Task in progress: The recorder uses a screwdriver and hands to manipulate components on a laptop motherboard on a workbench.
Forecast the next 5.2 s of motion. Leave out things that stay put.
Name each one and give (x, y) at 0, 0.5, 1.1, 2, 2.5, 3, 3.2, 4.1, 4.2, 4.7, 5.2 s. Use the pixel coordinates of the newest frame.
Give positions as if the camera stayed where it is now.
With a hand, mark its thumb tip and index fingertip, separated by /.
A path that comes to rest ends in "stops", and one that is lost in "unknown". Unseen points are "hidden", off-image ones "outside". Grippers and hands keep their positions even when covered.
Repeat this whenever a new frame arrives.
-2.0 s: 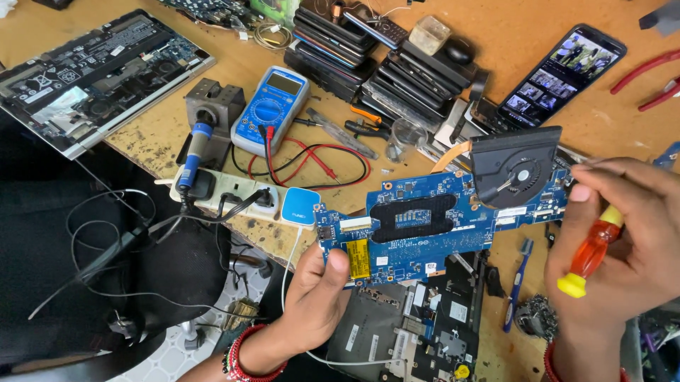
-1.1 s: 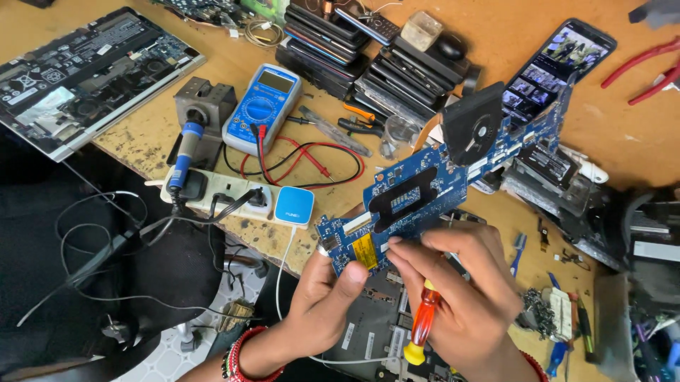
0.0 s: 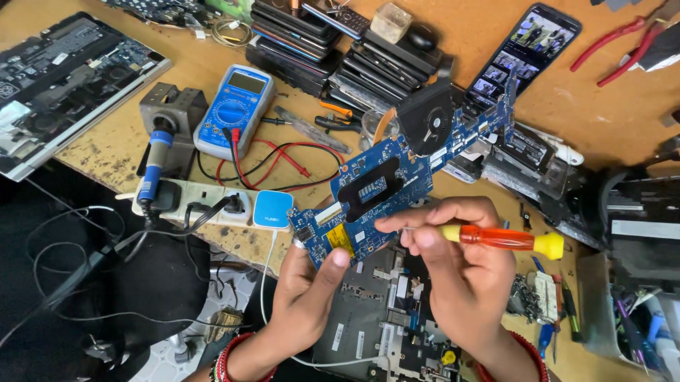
blue laptop motherboard with fan: (414, 171) (409, 170) (402, 171) (409, 176) (413, 171) (416, 169) (416, 170) (363, 163) stops
red and yellow screwdriver: (483, 237) (444, 232) (437, 232) (433, 238) (445, 243) (444, 253) (440, 253) (414, 313) (413, 313) (414, 310) (418, 297)
left hand: (341, 254)/(342, 215) (337, 252)/(334, 213) (327, 250)/(325, 216) (330, 245)/(322, 199) (334, 246)/(327, 196) (336, 249)/(331, 198) (335, 248)/(331, 197) (329, 231)/(318, 202) (328, 230)/(317, 202) (324, 226)/(316, 200) (297, 216)/(300, 193)
right hand: (425, 230)/(432, 218) (393, 236)/(405, 220) (392, 239)/(404, 224) (388, 243)/(403, 230) (395, 246)/(408, 232) (397, 250)/(408, 238) (391, 253)/(403, 241) (367, 271)/(368, 264) (368, 270)/(369, 264) (372, 266)/(371, 261) (373, 262)/(377, 252)

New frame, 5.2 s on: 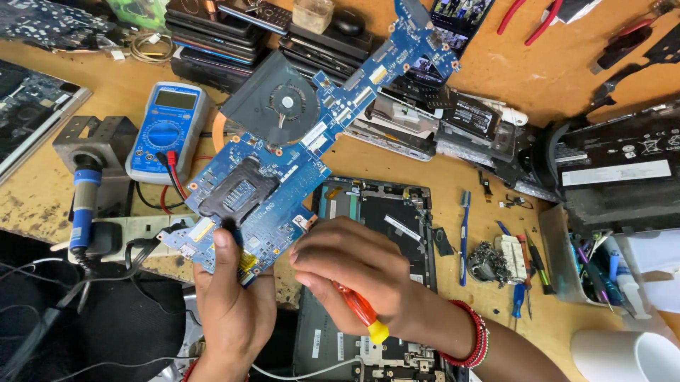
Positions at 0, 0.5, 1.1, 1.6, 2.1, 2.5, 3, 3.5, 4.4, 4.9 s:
blue laptop motherboard with fan: (292, 161) (279, 145) (281, 146) (276, 146) (279, 147) (284, 156) (288, 156) (288, 160) (291, 163) (286, 156)
red and yellow screwdriver: (351, 297) (360, 281) (356, 262) (365, 258) (377, 246) (386, 259) (386, 256) (388, 250) (388, 248) (389, 243)
left hand: (224, 235)/(228, 209) (264, 245)/(246, 208) (279, 255)/(265, 205) (284, 263)/(274, 218) (287, 263)/(279, 221) (274, 260)/(269, 214) stops
right hand: (301, 270)/(300, 259) (322, 257)/(327, 245) (311, 239)/(323, 228) (316, 240)/(332, 225) (331, 234)/(344, 221) (341, 239)/(355, 224) (340, 232)/(356, 221) (340, 231)/(356, 220) (342, 227)/(353, 219) (344, 227)/(351, 222)

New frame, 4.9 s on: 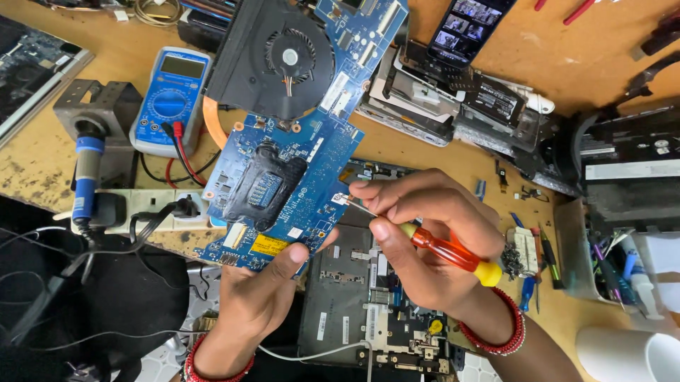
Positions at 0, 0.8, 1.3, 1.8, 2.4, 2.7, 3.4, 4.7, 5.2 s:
blue laptop motherboard with fan: (312, 134) (309, 132) (310, 128) (309, 120) (314, 116) stops
left hand: (298, 245)/(290, 198) (301, 249)/(289, 196) (303, 250)/(298, 202) (306, 269)/(302, 204) (306, 287)/(307, 202) (302, 288)/(310, 206) (300, 296)/(307, 204) (279, 302)/(292, 182) (279, 301)/(301, 186)
right hand: (378, 219)/(387, 214) (371, 217)/(377, 211) (375, 217)/(381, 211) (370, 219)/(381, 204) (378, 225)/(394, 208) (378, 227)/(394, 209) (381, 233)/(398, 207) (383, 221)/(403, 205) (383, 220)/(401, 203)

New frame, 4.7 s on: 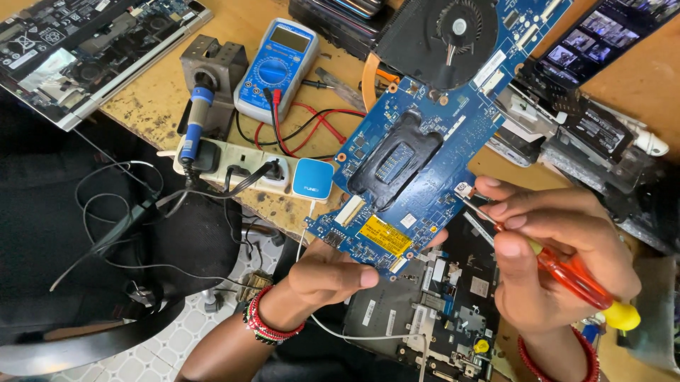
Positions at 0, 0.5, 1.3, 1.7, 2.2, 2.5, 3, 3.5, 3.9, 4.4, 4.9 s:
blue laptop motherboard with fan: (455, 108) (455, 106) (448, 136) (459, 139) (463, 140) (458, 135) (475, 164) (478, 179) (477, 182) stops
red and yellow screwdriver: (557, 265) (554, 263) (537, 283) (517, 292) (515, 293) (512, 298) (479, 299) (460, 299) (481, 290) (495, 276) (519, 271)
left hand: (372, 278)/(402, 170) (374, 278)/(409, 176) (384, 261)/(394, 160) (384, 258)/(410, 166) (388, 259)/(417, 172) (382, 262)/(413, 169) (332, 191)/(392, 178) (335, 182)/(390, 176) (343, 185)/(395, 188) (345, 184)/(411, 191) (342, 185)/(412, 191)
right hand: (506, 228)/(524, 218) (508, 228)/(522, 216) (483, 231)/(503, 223) (471, 233)/(491, 232) (473, 230)/(489, 228) (469, 231)/(486, 228) (422, 245)/(458, 242) (408, 245)/(432, 241) (413, 250)/(443, 243) (429, 241)/(456, 233) (458, 231)/(478, 231)

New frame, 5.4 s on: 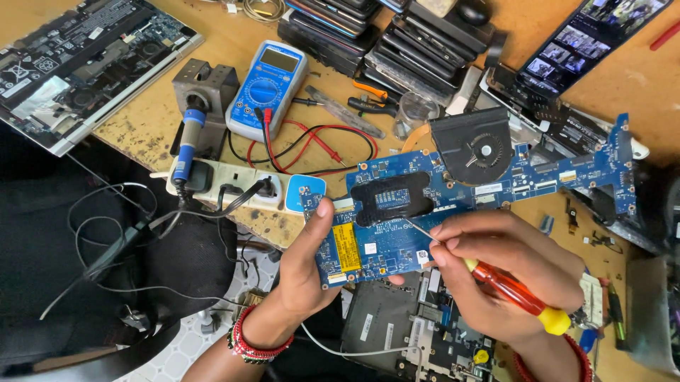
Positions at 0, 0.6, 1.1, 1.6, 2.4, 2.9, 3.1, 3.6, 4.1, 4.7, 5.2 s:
blue laptop motherboard with fan: (453, 193) (444, 191) (448, 191) (454, 196) (441, 205) stops
red and yellow screwdriver: (493, 277) (487, 276) (499, 253) (508, 252) (495, 256) (497, 261) (497, 262) (488, 262) (488, 262) (484, 261) (483, 256)
left hand: (323, 197)/(390, 194) (328, 198)/(387, 196) (333, 201)/(392, 201) (332, 213)/(391, 210) (335, 211)/(382, 213) (331, 209)/(384, 211) (331, 208)/(386, 211) (335, 208)/(386, 216) (338, 210)/(380, 212) (341, 206)/(394, 224) (351, 211)/(395, 221)
right hand: (436, 236)/(456, 240) (423, 243)/(440, 236) (442, 239)/(458, 230) (460, 244)/(468, 233) (436, 251)/(450, 239) (433, 253)/(445, 239) (432, 255)/(445, 238) (427, 255)/(436, 239) stops

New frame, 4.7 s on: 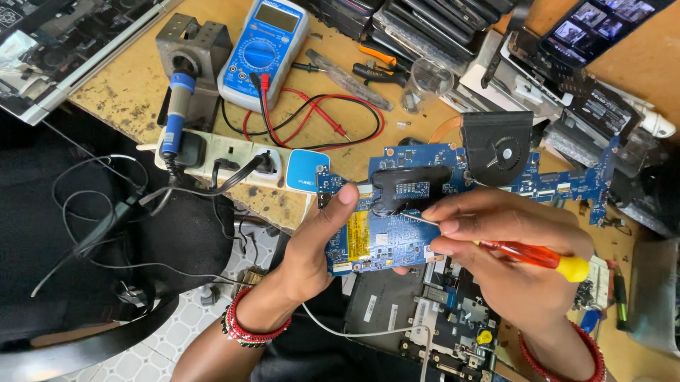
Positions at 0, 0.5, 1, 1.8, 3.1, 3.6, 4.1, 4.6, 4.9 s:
blue laptop motherboard with fan: (464, 185) (464, 184) (465, 193) (447, 180) (474, 191) (477, 185) (435, 157) (414, 143) (418, 145)
red and yellow screwdriver: (506, 247) (505, 241) (539, 248) (456, 242) (545, 247) (563, 247) (574, 262) (536, 283) (559, 294)
left hand: (346, 183)/(404, 203) (357, 189)/(405, 200) (361, 193)/(409, 206) (368, 199)/(404, 191) (346, 204)/(393, 193) (340, 199)/(385, 193) (312, 182)/(362, 164) (294, 176)/(347, 153) (297, 177)/(346, 154)
right hand: (433, 242)/(450, 223) (439, 241)/(450, 222) (481, 212)/(488, 191) (431, 237)/(422, 211) (488, 184)/(504, 173) (507, 180)/(518, 176) (526, 194)/(519, 180) (491, 215)/(503, 230) (494, 217)/(510, 199)

